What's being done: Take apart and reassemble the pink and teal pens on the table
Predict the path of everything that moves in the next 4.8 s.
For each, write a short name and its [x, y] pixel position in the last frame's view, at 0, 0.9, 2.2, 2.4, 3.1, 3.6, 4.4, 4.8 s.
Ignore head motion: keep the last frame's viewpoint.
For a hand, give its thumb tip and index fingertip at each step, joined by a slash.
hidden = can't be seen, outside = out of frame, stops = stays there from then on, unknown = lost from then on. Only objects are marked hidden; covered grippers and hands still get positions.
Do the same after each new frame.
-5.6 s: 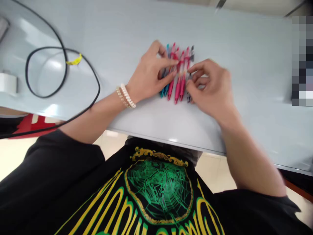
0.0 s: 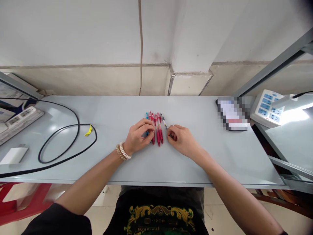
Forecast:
black gel pen: [167, 129] [151, 123] [155, 124] [166, 123] [157, 128] [156, 127] [154, 124] [153, 124]
left hand: [152, 129]/[156, 132] [151, 119]/[148, 121] [150, 118]/[147, 120] [141, 117]/[142, 116] [155, 123]/[147, 117] [153, 122]/[146, 117] [152, 121]/[144, 118] [152, 120]/[143, 118]
right hand: [170, 136]/[169, 137] [160, 129]/[156, 124] [164, 129]/[157, 125] [167, 126]/[162, 123] [165, 134]/[164, 125] [165, 132]/[159, 133] [163, 131]/[161, 126] [164, 131]/[162, 126]

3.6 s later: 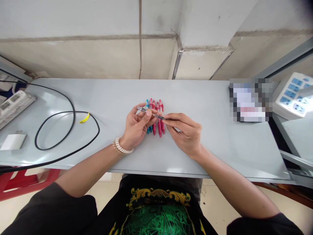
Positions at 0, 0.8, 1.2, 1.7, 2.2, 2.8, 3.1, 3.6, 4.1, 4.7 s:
black gel pen: [157, 117] [154, 114] [153, 114] [153, 114] [154, 120] [156, 124] [156, 125] [190, 103] [206, 99] [215, 95]
left hand: [154, 111]/[146, 105] [152, 110]/[144, 106] [152, 109]/[143, 106] [153, 110]/[144, 107] [139, 98]/[147, 112] [132, 102]/[135, 120] [134, 102]/[137, 121] [143, 108]/[143, 109] [147, 112]/[142, 111] [148, 112]/[142, 112]
right hand: [168, 123]/[161, 124] [165, 122]/[164, 116] [167, 122]/[164, 116] [165, 124]/[161, 119] [162, 126]/[160, 123] [155, 134]/[153, 129] [156, 134]/[154, 130] [194, 112]/[193, 113] [207, 107]/[201, 103] [166, 122]/[164, 122]

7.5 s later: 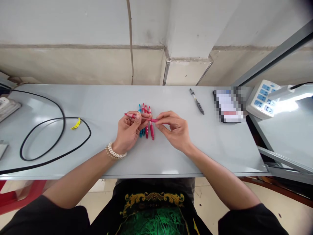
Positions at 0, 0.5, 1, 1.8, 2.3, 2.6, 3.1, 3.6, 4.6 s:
left hand: [142, 113]/[142, 117] [143, 114]/[142, 117] [136, 108]/[137, 112] [145, 115]/[144, 118] [142, 113]/[141, 116] [141, 113]/[141, 115] [139, 111]/[139, 115] [141, 112]/[140, 116] [143, 118]/[142, 119]
right hand: [155, 124]/[154, 122] [157, 123]/[150, 119] [162, 122]/[152, 119] [158, 129]/[155, 125] [158, 126]/[152, 123] [158, 126]/[154, 120] [154, 128]/[158, 113] [157, 126]/[155, 120] [155, 124]/[156, 136]

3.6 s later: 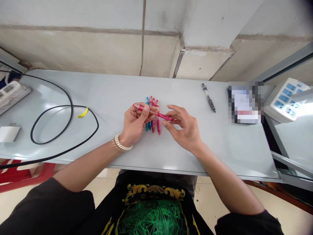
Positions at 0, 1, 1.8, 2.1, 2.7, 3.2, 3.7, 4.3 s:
pink gel pen: [154, 112] [156, 117] [130, 119] [130, 117] [188, 97] [203, 100] stops
pink gel pen: [158, 118] [158, 118] [158, 118] [158, 118] [158, 118] [160, 117] [155, 115] [147, 120]
left hand: [150, 105]/[148, 109] [153, 110]/[150, 112] [114, 93]/[121, 107] [109, 89]/[123, 106] [138, 104]/[143, 97] [148, 110]/[145, 104] [136, 97]/[148, 101] [130, 98]/[133, 113]
right hand: [165, 121]/[163, 114] [164, 118]/[164, 131] [173, 111]/[169, 118] [165, 118]/[165, 121] [193, 108]/[190, 107] [157, 127]/[155, 126] [160, 128]/[160, 124] [151, 130]/[149, 132]

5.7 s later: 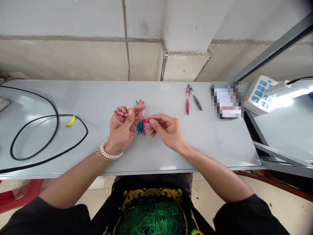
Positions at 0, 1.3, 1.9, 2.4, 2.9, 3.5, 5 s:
left hand: [135, 109]/[128, 113] [135, 110]/[132, 114] [136, 110]/[132, 113] [134, 109]/[131, 112] [135, 109]/[130, 113] [135, 111]/[130, 113] [126, 107]/[130, 116]
right hand: [149, 122]/[146, 118] [152, 124]/[143, 121] [149, 122]/[147, 119] [149, 123]/[146, 122] [147, 126]/[144, 121] [147, 124]/[145, 123] [144, 130]/[141, 128]

